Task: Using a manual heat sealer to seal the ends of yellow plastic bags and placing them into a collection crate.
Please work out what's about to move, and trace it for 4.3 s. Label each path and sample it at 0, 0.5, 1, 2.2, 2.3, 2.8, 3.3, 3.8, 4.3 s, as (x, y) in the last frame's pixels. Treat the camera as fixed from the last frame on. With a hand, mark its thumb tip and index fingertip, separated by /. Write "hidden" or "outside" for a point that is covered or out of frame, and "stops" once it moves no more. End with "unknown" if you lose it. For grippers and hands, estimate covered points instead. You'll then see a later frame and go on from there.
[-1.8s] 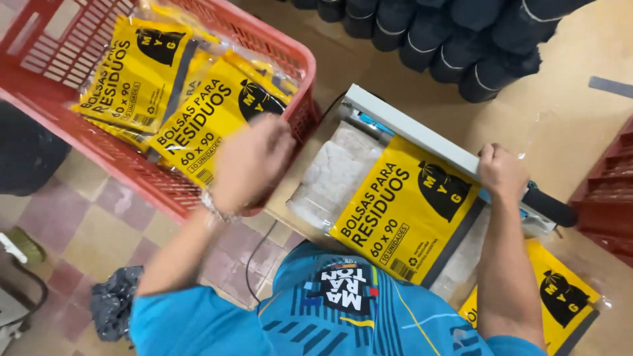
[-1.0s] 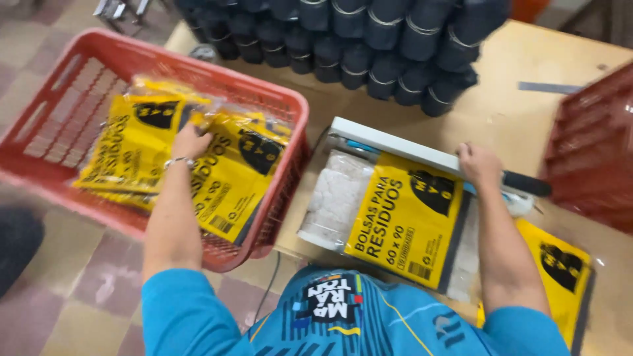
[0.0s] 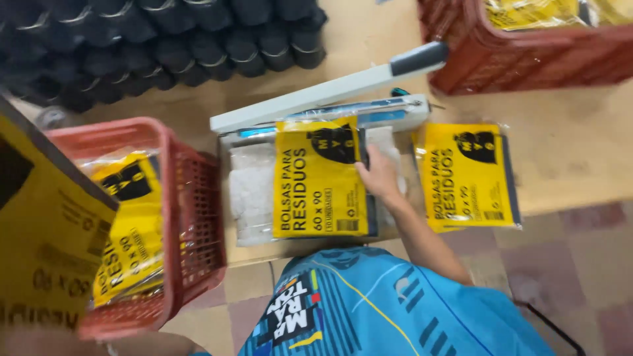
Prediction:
heat sealer with lever arm: (326, 94) (326, 94) (326, 94) (312, 97) (309, 105) (311, 109) (317, 108) (312, 109) (319, 85)
yellow bag pack: (321, 178) (443, 172) (460, 164) stops
yellow bag pack: (44, 232) (221, 204) (327, 187) (319, 179) stops
yellow bag pack: (129, 227) (129, 227) (129, 227) (129, 227) (129, 227) (129, 227) (129, 227) (129, 227) (110, 225)
right hand: (356, 164)/(363, 156) (470, 162)/(487, 150) (360, 154)/(361, 145) (310, 74)/(329, 78) (318, 80)/(333, 86) (319, 85)/(334, 94) (321, 81)/(333, 95) (324, 81)/(335, 95) (322, 100)/(327, 102)

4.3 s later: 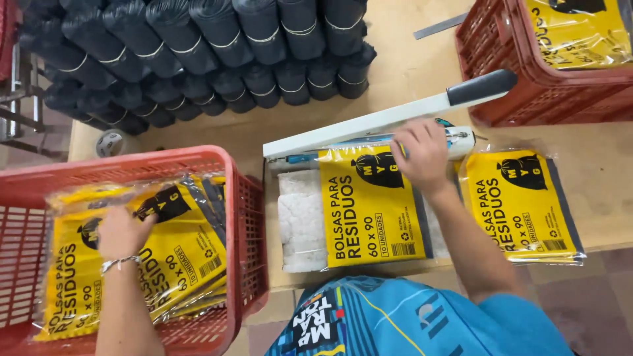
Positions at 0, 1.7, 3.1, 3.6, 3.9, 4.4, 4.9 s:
heat sealer with lever arm: (386, 119) (386, 119) (386, 119) (363, 136) (358, 139) (366, 140) (364, 139)
yellow bag pack: (374, 206) (519, 199) stops
yellow bag pack: (173, 245) (287, 182) (369, 200) stops
left hand: (160, 219)/(133, 215) (234, 288)/(223, 321) (312, 160)/(311, 167) (314, 164)/(310, 170) (316, 170)/(308, 168) (176, 220)/(166, 220) (133, 244)/(126, 252)
right hand: (391, 135)/(396, 137) (397, 196)/(396, 159) (396, 137)/(405, 141) (372, 116)/(387, 121) stops

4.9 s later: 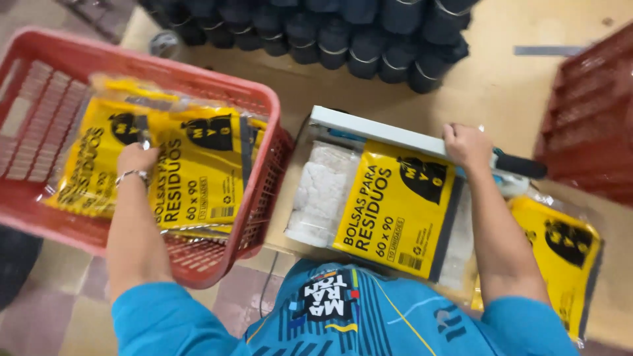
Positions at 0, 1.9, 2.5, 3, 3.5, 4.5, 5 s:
heat sealer with lever arm: (420, 142) (477, 133) (477, 133) (477, 133) (441, 133) (427, 139) (433, 133)
yellow bag pack: (398, 210) (542, 260) (548, 256) stops
yellow bag pack: (198, 168) (438, 259) (393, 211) (390, 201) (391, 203) stops
left hand: (160, 154)/(151, 158) (390, 268)/(369, 264) (355, 169)/(348, 170) (352, 145)/(347, 146) (352, 144)/(348, 146) (196, 143)/(190, 142) (156, 145)/(151, 147)
right hand: (445, 125)/(448, 132) (544, 251)/(579, 240) (449, 192)/(455, 188) (461, 153)/(466, 164) (441, 108)/(452, 111) (438, 116)/(438, 123) (444, 113)/(448, 122)

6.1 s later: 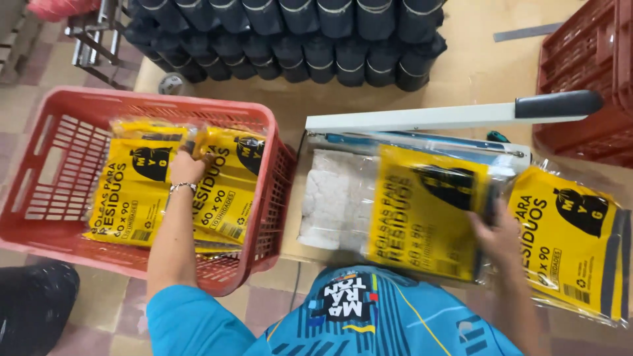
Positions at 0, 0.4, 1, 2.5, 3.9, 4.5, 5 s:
heat sealer with lever arm: (445, 116) (445, 116) (445, 116) (445, 116) (416, 136) (414, 136) (437, 115)
yellow bag pack: (430, 213) (539, 229) stops
yellow bag pack: (226, 185) (218, 183) (174, 158) (396, 198) (391, 197) (391, 197) (397, 192)
yellow bag pack: (136, 190) (136, 190) (136, 190) (136, 190) (136, 190) (133, 187) (153, 175)
left hand: (212, 154)/(192, 152) (221, 149)/(212, 150) (121, 149)/(121, 160) (349, 146)/(344, 155) (269, 189)/(262, 191) (169, 182)/(167, 185) (197, 173)/(193, 159)
right hand: (470, 216)/(481, 201) (573, 236)/(612, 234) (449, 209)/(450, 194) (452, 148)/(458, 153) (429, 115)/(432, 123) (427, 113)/(433, 125) (431, 149)/(444, 150)

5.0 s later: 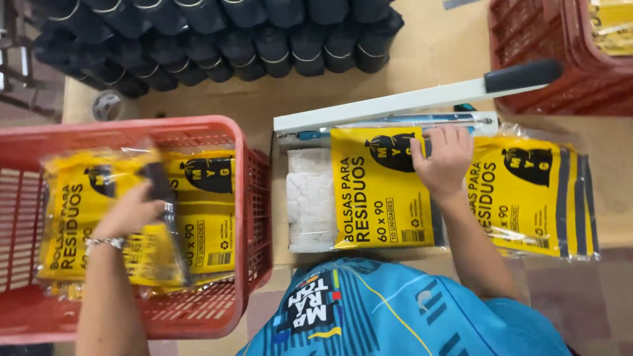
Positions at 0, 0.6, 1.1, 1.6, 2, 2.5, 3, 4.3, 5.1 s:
heat sealer with lever arm: (410, 102) (410, 102) (410, 102) (410, 102) (410, 102) (410, 102) (410, 102) (393, 122) (398, 110)
yellow bag pack: (386, 188) (383, 195) (510, 194) (525, 195) stops
yellow bag pack: (114, 218) (183, 214) (180, 214) (162, 183) (395, 209) (385, 193) (387, 190) stops
left hand: (166, 207)/(157, 191) (166, 192)/(145, 195) (173, 192)/(157, 194) (168, 252)/(135, 225) (369, 206)/(344, 181) (333, 155)/(327, 159) (326, 150)/(322, 155) (181, 198)/(163, 201) (159, 190)/(154, 194)
right hand: (413, 139)/(426, 138) (419, 180)/(427, 179) (551, 189)/(566, 182) (431, 188)/(441, 152) (433, 195)/(436, 182) (437, 141)/(433, 144) (414, 132)/(426, 139) (395, 98)/(407, 111) (406, 88)/(411, 90)

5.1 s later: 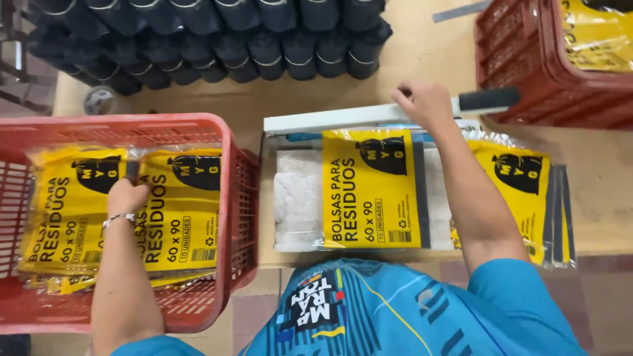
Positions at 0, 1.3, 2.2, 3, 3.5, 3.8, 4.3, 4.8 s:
heat sealer with lever arm: (386, 114) (398, 102) (398, 102) (397, 105) (369, 123) (370, 124) (372, 123) (380, 118)
yellow bag pack: (374, 190) (512, 193) stops
yellow bag pack: (180, 210) hidden (374, 197) (370, 188) (370, 191) (371, 193) (376, 189) (376, 189)
right hand: (393, 92)/(399, 94) (523, 187)/(553, 170) (417, 144)/(416, 142) (402, 99)/(411, 105) (395, 99)/(401, 107) (387, 98)/(400, 112) (385, 101)/(403, 114) (390, 99)/(402, 107)

